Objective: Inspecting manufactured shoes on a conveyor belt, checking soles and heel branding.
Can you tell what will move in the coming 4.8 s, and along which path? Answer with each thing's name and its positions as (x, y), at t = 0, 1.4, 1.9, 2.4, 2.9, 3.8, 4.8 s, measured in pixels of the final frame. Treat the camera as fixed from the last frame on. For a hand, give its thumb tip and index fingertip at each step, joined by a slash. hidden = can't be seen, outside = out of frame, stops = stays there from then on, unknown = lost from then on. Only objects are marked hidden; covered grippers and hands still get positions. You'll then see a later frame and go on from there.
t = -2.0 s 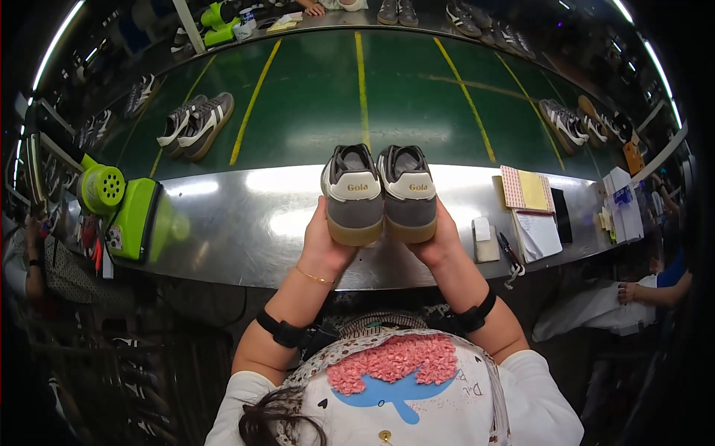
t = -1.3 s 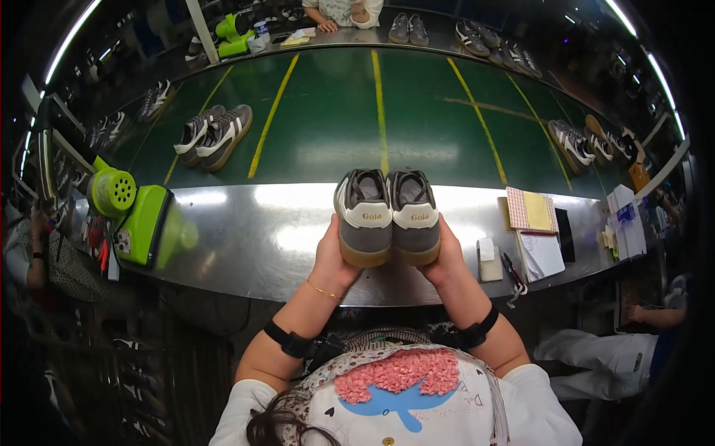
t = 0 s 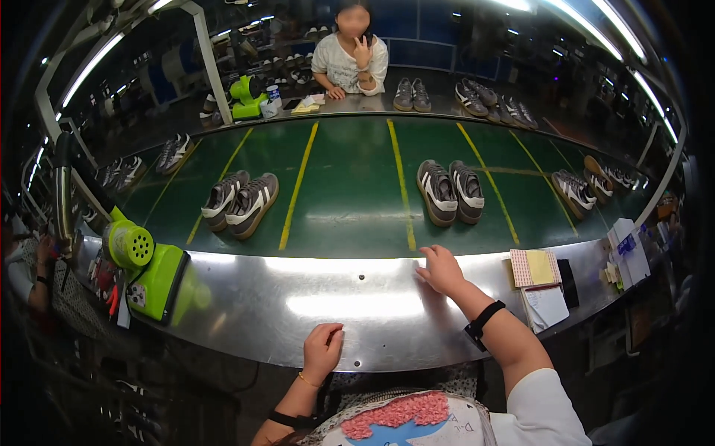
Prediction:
grey sneaker with white stripes: (437, 192) (437, 192) (453, 191) (453, 192) (417, 186) (109, 296) (144, 288)
grey sneaker with white stripes: (225, 200) (247, 196) (340, 270) (351, 307) stops
grey sneaker with white stripes: (252, 204) (269, 204) (379, 273) (396, 309) stops
left hand: (341, 332)/(340, 326) (258, 228)/(247, 218) (368, 299)/(348, 289) (334, 348)/(339, 335) (269, 333)/(270, 321) (92, 317)/(101, 293) (123, 298)/(138, 275)

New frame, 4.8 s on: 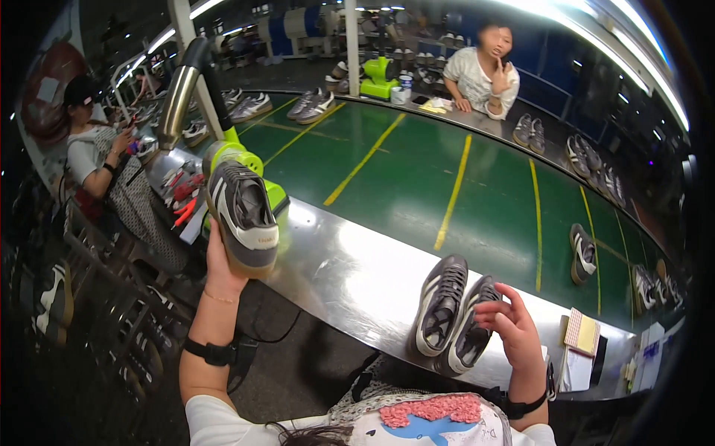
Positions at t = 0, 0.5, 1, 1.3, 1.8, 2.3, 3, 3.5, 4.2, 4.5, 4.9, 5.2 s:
grey sneaker with white stripes: (242, 215) (496, 288) (593, 251) (595, 260) stops
grey sneaker with white stripes: (439, 306) (439, 306) (439, 306) (439, 306) (434, 303) (447, 305) (453, 282) (448, 280) (428, 306) (423, 292) (446, 289) (446, 288)
grey sneaker with white stripes: (474, 324) (474, 324) (474, 324) (474, 324) (480, 326) (493, 323) (506, 300) (507, 299) (482, 321) (488, 314) (491, 305) (492, 304)
left hand: (215, 216)/(244, 200) (425, 292)/(426, 272) (377, 305)/(377, 296) (400, 312)/(400, 297) (403, 324)/(414, 304) (430, 326)/(442, 316) (428, 338)/(428, 284) (425, 333)/(439, 292) (417, 301)/(420, 297) (407, 283)/(427, 289) (438, 287)/(454, 287) (432, 286)/(453, 286)
right hand: (496, 317)/(497, 286) (486, 345)/(514, 301) (571, 270)/(601, 256) (503, 327)/(516, 310) (481, 352)/(488, 325) (488, 348)/(491, 325) (494, 352)/(519, 312) (491, 351)/(508, 322) (504, 328)/(500, 320) (513, 316)/(498, 305) (507, 309)/(493, 297) (508, 311)/(491, 298)

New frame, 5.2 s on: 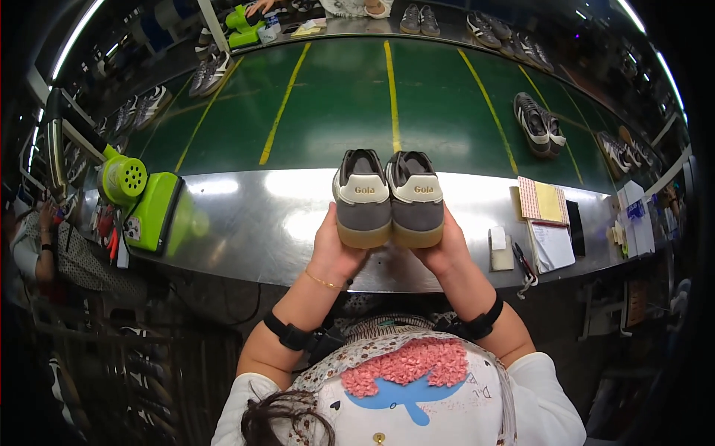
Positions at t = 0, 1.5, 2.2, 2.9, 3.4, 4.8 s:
grey sneaker with white stripes: (416, 198) (317, 221) stops
small white cleaning pad: (497, 237) (467, 213) (373, 224) (363, 221) stops
left hand: (337, 202)/(362, 194) (336, 251)/(348, 191) (342, 259)/(346, 200) (346, 258)/(352, 201) stops
right hand: (439, 201)/(414, 192) (462, 218)/(468, 205) (366, 237)/(371, 223) (357, 232)/(362, 219) (359, 232)/(364, 227) (356, 233)/(363, 227)

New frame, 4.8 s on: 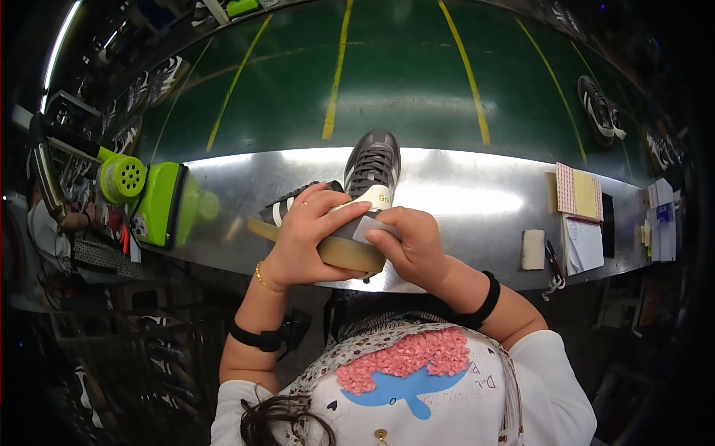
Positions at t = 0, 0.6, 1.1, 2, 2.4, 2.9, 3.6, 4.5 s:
grey sneaker with white stripes: (372, 173) (372, 173) (372, 173) (372, 173) (372, 173) (364, 198) (366, 197) (376, 210)
grey sneaker with white stripes: (321, 224) (321, 223) (321, 222) (348, 219) (441, 219) (446, 213) (427, 200) (423, 202)
small white cleaning pad: (371, 230) (370, 226) (386, 231) (481, 232) (501, 232) stops
left hand: (363, 271)/(370, 207) (362, 269)/(371, 205) (363, 269)/(371, 206) (375, 272)/(356, 250) (379, 286)/(370, 231) (347, 231)/(341, 209) (353, 233)/(344, 204) (354, 246)/(354, 223)
right hand: (369, 241)/(379, 231) (369, 237)/(380, 230) (378, 238)/(387, 230) (484, 216)/(482, 196) (474, 214)/(464, 181) (484, 211)/(479, 183) (455, 210)/(454, 196) (412, 283)/(399, 247)

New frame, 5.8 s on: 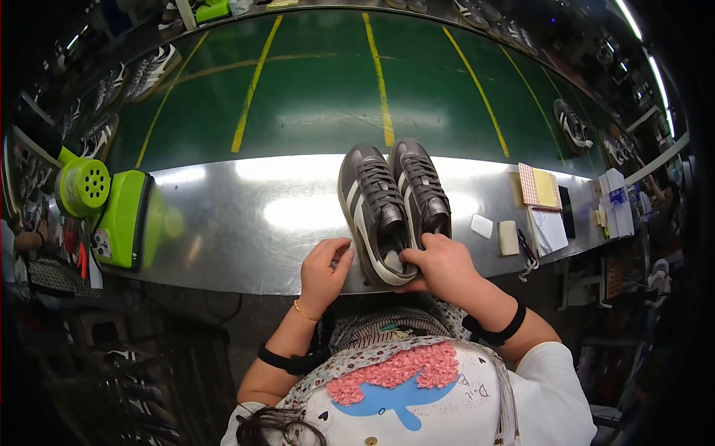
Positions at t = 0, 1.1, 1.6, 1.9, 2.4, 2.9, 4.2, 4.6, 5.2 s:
grey sneaker with white stripes: (375, 212) (61, 289) (45, 268) (53, 271) (299, 214) (387, 135) (532, 105) stops
grey sneaker with white stripes: (421, 198) (409, 198) (408, 202) (406, 200) (358, 201) (426, 129) (556, 117) stops
left hand: (353, 252)/(347, 240) (65, 286)/(63, 297) (45, 258)/(45, 286) (57, 265)/(55, 291) (320, 259)/(284, 238) (271, 246)/(272, 244) (248, 242)/(243, 237) (256, 247)/(246, 237) (255, 240)/(250, 238)
right hand: (404, 290)/(408, 261) (405, 266)/(399, 216) (399, 263)/(396, 217) (403, 269)/(395, 220) (363, 287)/(332, 256) (420, 198)/(424, 169) (437, 279)/(435, 274) (449, 283)/(447, 281) (446, 283)/(445, 279)

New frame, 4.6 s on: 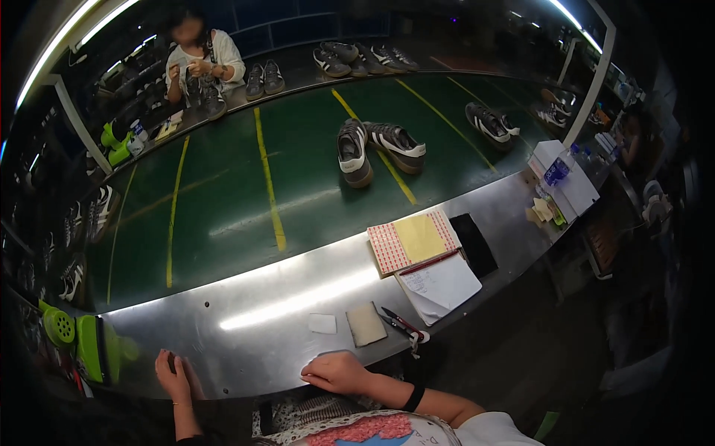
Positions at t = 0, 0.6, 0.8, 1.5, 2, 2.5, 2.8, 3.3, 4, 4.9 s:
left hand: (175, 360)/(167, 354) (171, 356)/(170, 355) (166, 355)/(170, 354) (169, 356)/(175, 355) (157, 362)/(158, 360) stops
right hand: (306, 378)/(308, 374) (309, 375)/(312, 371) (307, 370)/(310, 366) (305, 362)/(316, 361) (311, 344)/(317, 345) (304, 348)/(316, 350) (305, 346)/(316, 348) (306, 344)/(317, 348) (298, 348)/(307, 350) (297, 349)/(307, 351)

